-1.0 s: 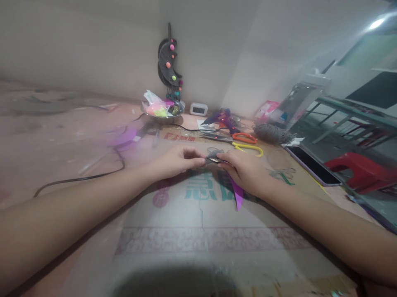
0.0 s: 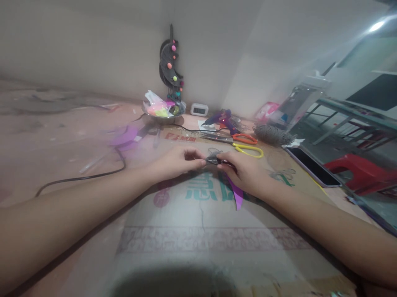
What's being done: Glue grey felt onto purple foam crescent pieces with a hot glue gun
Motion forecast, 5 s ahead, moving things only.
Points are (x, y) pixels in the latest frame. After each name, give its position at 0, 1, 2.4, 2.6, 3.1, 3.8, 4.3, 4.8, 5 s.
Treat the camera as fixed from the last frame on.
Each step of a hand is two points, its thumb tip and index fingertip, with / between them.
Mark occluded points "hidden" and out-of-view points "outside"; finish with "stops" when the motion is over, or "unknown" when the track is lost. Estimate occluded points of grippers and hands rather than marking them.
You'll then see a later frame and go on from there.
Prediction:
purple foam crescent with grey covering: (234, 182) (233, 182) (233, 182) (232, 182) (229, 176) (227, 171) stops
small thread snips: (218, 163) (217, 162) (217, 162) (217, 161) (222, 159) (230, 148) (236, 148) stops
left hand: (207, 164)/(205, 165) (207, 163)/(205, 164) (208, 162)/(205, 164) (207, 162)/(204, 164) (207, 161)/(204, 163) (205, 156)/(206, 160) (204, 149)/(204, 159) (202, 152)/(201, 163) (203, 154)/(202, 162)
right hand: (220, 165)/(216, 161) (220, 165)/(217, 160) (220, 164)/(217, 159) (219, 164)/(217, 161) (223, 162)/(219, 156) (227, 154)/(229, 147) (229, 152)/(234, 152) stops

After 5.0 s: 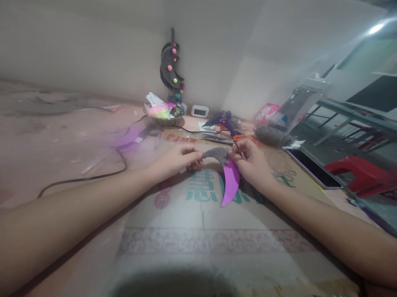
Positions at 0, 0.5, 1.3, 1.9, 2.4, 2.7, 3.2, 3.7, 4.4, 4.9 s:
purple foam crescent with grey covering: (229, 169) (230, 170) (230, 168) (227, 173) (228, 171) (227, 165) (223, 145) (223, 141) stops
small thread snips: (238, 149) (238, 150) (235, 152) (230, 156) (231, 154) (239, 151) (225, 167) (220, 171) (218, 166) (218, 160)
left hand: (204, 155)/(203, 163) (204, 159)/(202, 165) (204, 155)/(198, 164) (209, 165)/(201, 172) (207, 160)/(201, 170) (207, 160)/(200, 169) (207, 155)/(203, 162) stops
right hand: (230, 152)/(236, 153) (230, 151)/(235, 153) (228, 153)/(233, 153) (225, 159)/(230, 157) (227, 158)/(230, 156) (229, 153)/(235, 148) (225, 167)/(217, 163) (217, 176)/(216, 168) (216, 172)/(216, 164) (221, 162)/(215, 156)

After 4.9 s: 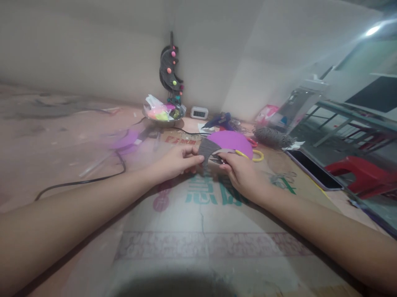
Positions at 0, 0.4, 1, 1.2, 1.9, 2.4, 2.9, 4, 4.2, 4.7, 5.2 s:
purple foam crescent with grey covering: (224, 140) (225, 141) (224, 141) (224, 141) (224, 140) (224, 140) (224, 142) (222, 143) (218, 133) (208, 123) (212, 124)
small thread snips: (218, 162) (218, 160) (217, 162) (217, 161) (218, 159) (218, 161) (217, 162) (225, 176) (230, 174) (224, 154) (232, 154)
left hand: (206, 159)/(202, 163) (206, 160)/(201, 166) (206, 161)/(198, 166) (206, 161)/(197, 166) (206, 159)/(200, 165) (207, 161)/(199, 167) (207, 162)/(197, 168) (206, 160)/(201, 165) (201, 152)/(198, 157) (192, 145)/(191, 151) (194, 146)/(191, 151)
right hand: (220, 164)/(214, 158) (221, 163)/(215, 160) (220, 165)/(214, 159) (220, 165)/(214, 160) (221, 164)/(217, 161) (220, 166)/(216, 162) (219, 165)/(214, 163) (225, 176)/(210, 169) (222, 174)/(216, 173) (231, 155)/(237, 171) (240, 167)/(242, 186)

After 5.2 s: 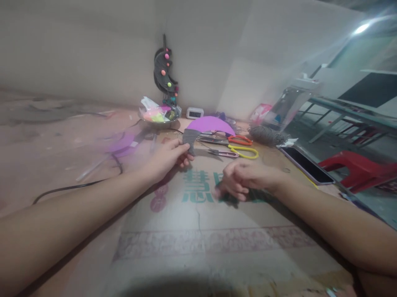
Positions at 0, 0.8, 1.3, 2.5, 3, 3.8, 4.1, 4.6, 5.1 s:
purple foam crescent with grey covering: (206, 125) (206, 126) (215, 164) (198, 171) (195, 170) (193, 166) (193, 166) (194, 165) (191, 162)
blue hot glue gun: (220, 116) (220, 116) (220, 116) (220, 116) (220, 116) (218, 118) (227, 109) (241, 140) (239, 148)
left hand: (189, 147)/(186, 152) (192, 148)/(188, 153) (195, 152)/(191, 156) (198, 152)/(192, 163) (196, 149)/(189, 158) (194, 148)/(187, 156) (193, 148)/(186, 156) (194, 149)/(187, 157) (191, 146)/(187, 153)
right hand: (232, 166)/(236, 184) (258, 178)/(261, 199) (227, 137)/(227, 139) (212, 160)/(212, 161) (220, 149)/(219, 151) (217, 126)/(218, 120) (224, 119)/(226, 117) (230, 149)/(231, 148) (230, 155)/(232, 157)

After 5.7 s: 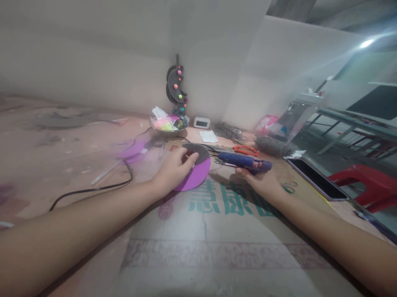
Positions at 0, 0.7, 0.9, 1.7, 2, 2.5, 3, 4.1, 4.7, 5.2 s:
purple foam crescent with grey covering: (198, 170) (199, 170) (199, 170) (198, 170) (198, 170) (198, 170) (198, 171) (198, 177) (199, 188) (199, 188)
blue hot glue gun: (245, 163) (244, 162) (244, 161) (244, 163) (244, 163) (244, 163) (244, 163) (251, 151) (246, 154) (245, 153)
left hand: (198, 154)/(196, 158) (198, 154)/(196, 157) (197, 154)/(196, 158) (198, 154)/(196, 158) (197, 154)/(196, 158) (198, 154)/(196, 158) (198, 154)/(196, 158) (202, 162)/(194, 172) (144, 126)/(142, 126) (132, 129)/(128, 128)
right hand: (236, 168)/(236, 168) (235, 168)/(235, 168) (236, 167)/(235, 166) (234, 169)/(236, 166) (234, 170)/(236, 168) (236, 170)/(237, 168) (235, 169)/(236, 166) (243, 154)/(244, 159) (238, 160)/(238, 158) (237, 160)/(238, 161)

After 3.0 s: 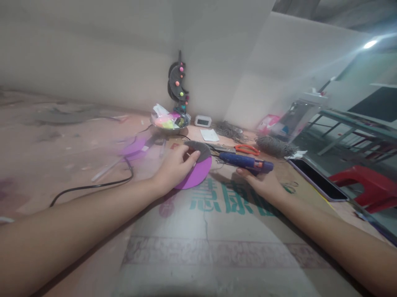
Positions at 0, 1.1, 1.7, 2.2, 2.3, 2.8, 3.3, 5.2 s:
purple foam crescent with grey covering: (200, 169) (199, 175) (200, 186) stops
blue hot glue gun: (246, 162) (253, 150) (247, 153) (247, 153) (246, 153) (243, 155) (245, 155) (215, 141)
long translucent glue stick: hidden hidden hidden hidden hidden outside (195, 115) hidden
left hand: (200, 152)/(197, 156) (203, 161)/(195, 170) (146, 123)/(143, 123) (133, 125)/(129, 125) (121, 116)/(123, 119) (157, 64)/(154, 72) (191, 150)/(189, 152) unknown
right hand: (237, 168)/(237, 165) (245, 154)/(245, 158) (240, 159)/(240, 157) (239, 159)/(239, 160) (239, 159)/(239, 160) (237, 161)/(235, 160) (238, 160)/(236, 159) (214, 157)/(216, 138)

